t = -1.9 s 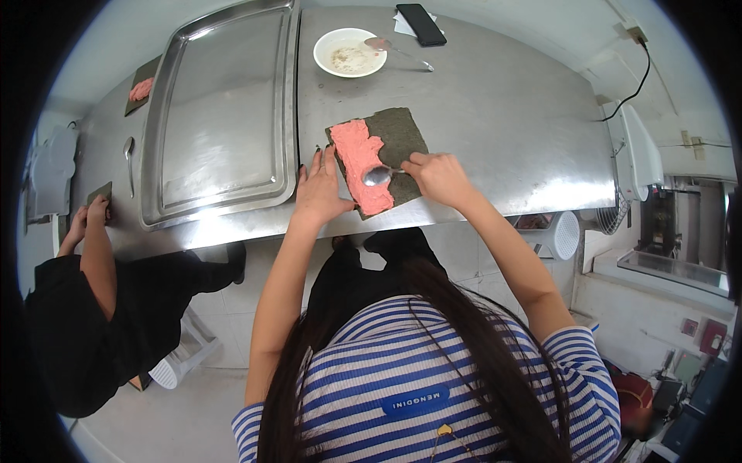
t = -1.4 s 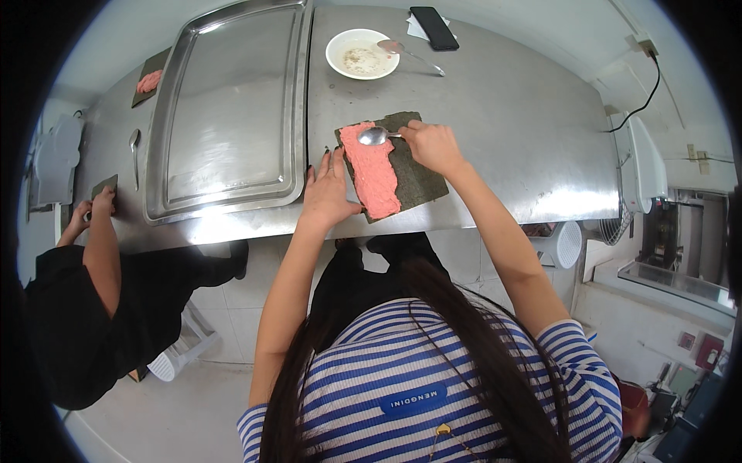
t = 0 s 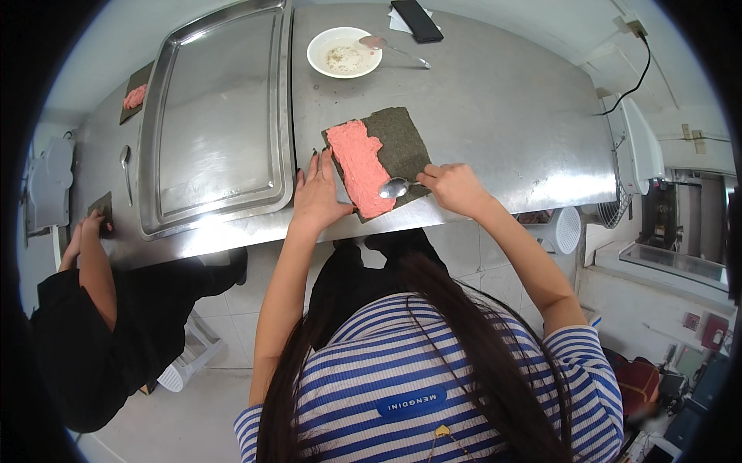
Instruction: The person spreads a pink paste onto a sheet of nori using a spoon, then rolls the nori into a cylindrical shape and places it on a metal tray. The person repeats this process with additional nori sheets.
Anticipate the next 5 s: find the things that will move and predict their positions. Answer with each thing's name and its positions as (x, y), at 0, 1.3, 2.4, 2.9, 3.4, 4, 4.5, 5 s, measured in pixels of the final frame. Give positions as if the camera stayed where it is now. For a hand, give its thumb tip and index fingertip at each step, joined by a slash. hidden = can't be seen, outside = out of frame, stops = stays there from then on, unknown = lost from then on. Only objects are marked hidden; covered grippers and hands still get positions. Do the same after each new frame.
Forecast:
metal spoon: (406, 185) (361, 126) (397, 168) (412, 147) (392, 151) (377, 121) (383, 156) (396, 182)
right hand: (431, 185)/(423, 179) (382, 132)/(385, 131) (421, 174)/(418, 180) (425, 165)/(419, 171) (419, 159)/(408, 151) (405, 118)/(388, 113) (412, 156)/(399, 154) (427, 184)/(414, 180)

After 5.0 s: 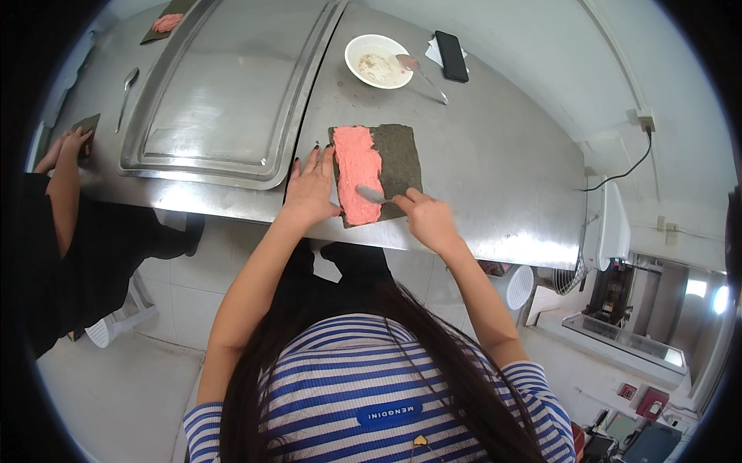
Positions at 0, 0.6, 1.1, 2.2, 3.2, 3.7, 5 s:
metal spoon: (381, 199) (388, 150) (386, 194) (381, 178) (387, 219) (377, 206) (368, 200)
right hand: (410, 209)/(399, 202) (406, 161)/(398, 158) (407, 207)/(398, 204) (401, 192)/(393, 186) (409, 235)/(401, 227) (389, 234)/(391, 214) (383, 223)/(382, 210)

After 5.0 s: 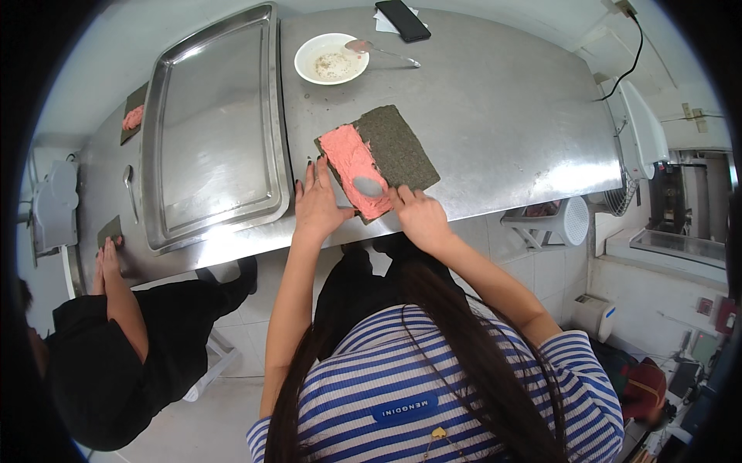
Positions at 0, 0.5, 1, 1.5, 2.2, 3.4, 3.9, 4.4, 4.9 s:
metal spoon: (380, 190) (386, 215) (387, 220) (368, 157) (358, 116) (342, 124) (342, 133) (359, 136) (371, 151)
right hand: (403, 207)/(397, 194) (412, 230)/(402, 213) (415, 231)/(404, 219) (395, 152)/(383, 149) (383, 115)/(373, 114) (366, 122)/(356, 118) (369, 141)/(360, 135) (380, 147)/(378, 144) (390, 166)/(391, 162)

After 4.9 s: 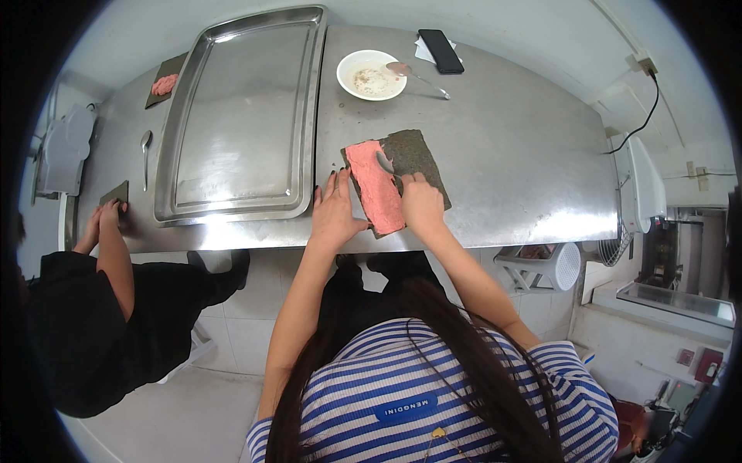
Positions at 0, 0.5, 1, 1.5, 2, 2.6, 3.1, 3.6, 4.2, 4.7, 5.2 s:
metal spoon: (391, 170) (377, 164) (393, 175) (389, 176) (385, 206) (395, 217) (395, 214) (400, 213) (419, 219) (425, 214) (404, 194)
right hand: (406, 188)/(408, 185) (395, 186)/(392, 181) (414, 192)/(411, 190) (413, 191)/(406, 185) (410, 212)/(404, 203) (422, 227)/(415, 221) (419, 214)/(411, 210) (427, 224)/(421, 218) (440, 224)/(439, 220) (450, 217)/(440, 211) (430, 194)/(417, 191)

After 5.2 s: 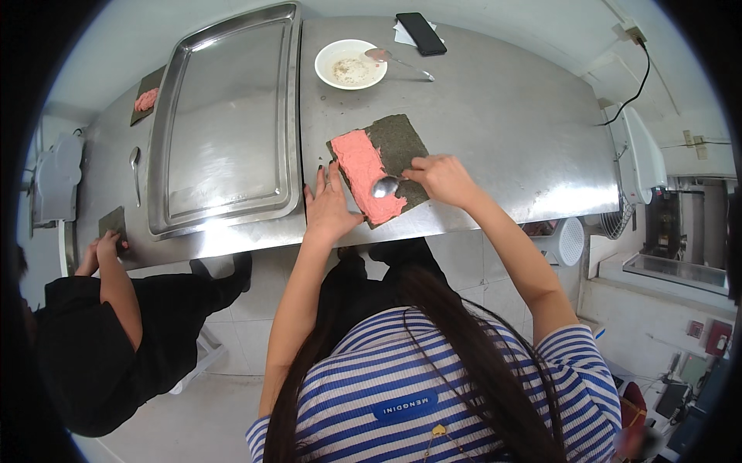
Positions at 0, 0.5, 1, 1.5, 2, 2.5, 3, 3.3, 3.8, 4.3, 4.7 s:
metal spoon: (395, 182) (386, 170) (384, 180) (393, 201) (398, 219) (409, 207) (384, 166) (370, 135) (362, 140) (365, 158) (382, 135)
right hand: (422, 179)/(409, 177) (414, 173)/(402, 170) (415, 184)/(402, 181) (427, 206)/(410, 201) (428, 229)/(418, 219) (438, 214)/(427, 205) (409, 164)/(396, 160) (394, 135)/(382, 133) (387, 147)/(378, 141) (389, 167)/(385, 162) (410, 144)/(394, 139)

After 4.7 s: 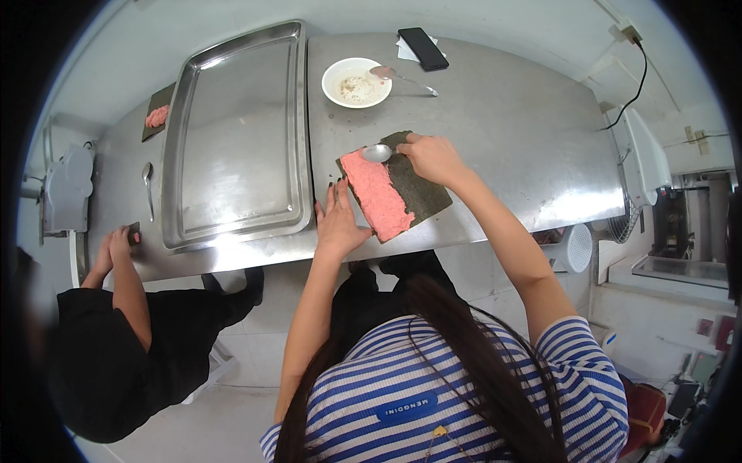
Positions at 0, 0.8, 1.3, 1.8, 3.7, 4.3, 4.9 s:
metal spoon: (388, 152) (379, 145) (385, 170) (383, 177) (375, 152) (388, 158) (421, 226)
right hand: (416, 159)/(400, 155) (402, 144)/(391, 143) (410, 171)/(398, 169) (412, 180)/(397, 178) (401, 152)/(388, 151) (412, 163)/(408, 164) (448, 232)/(440, 230)

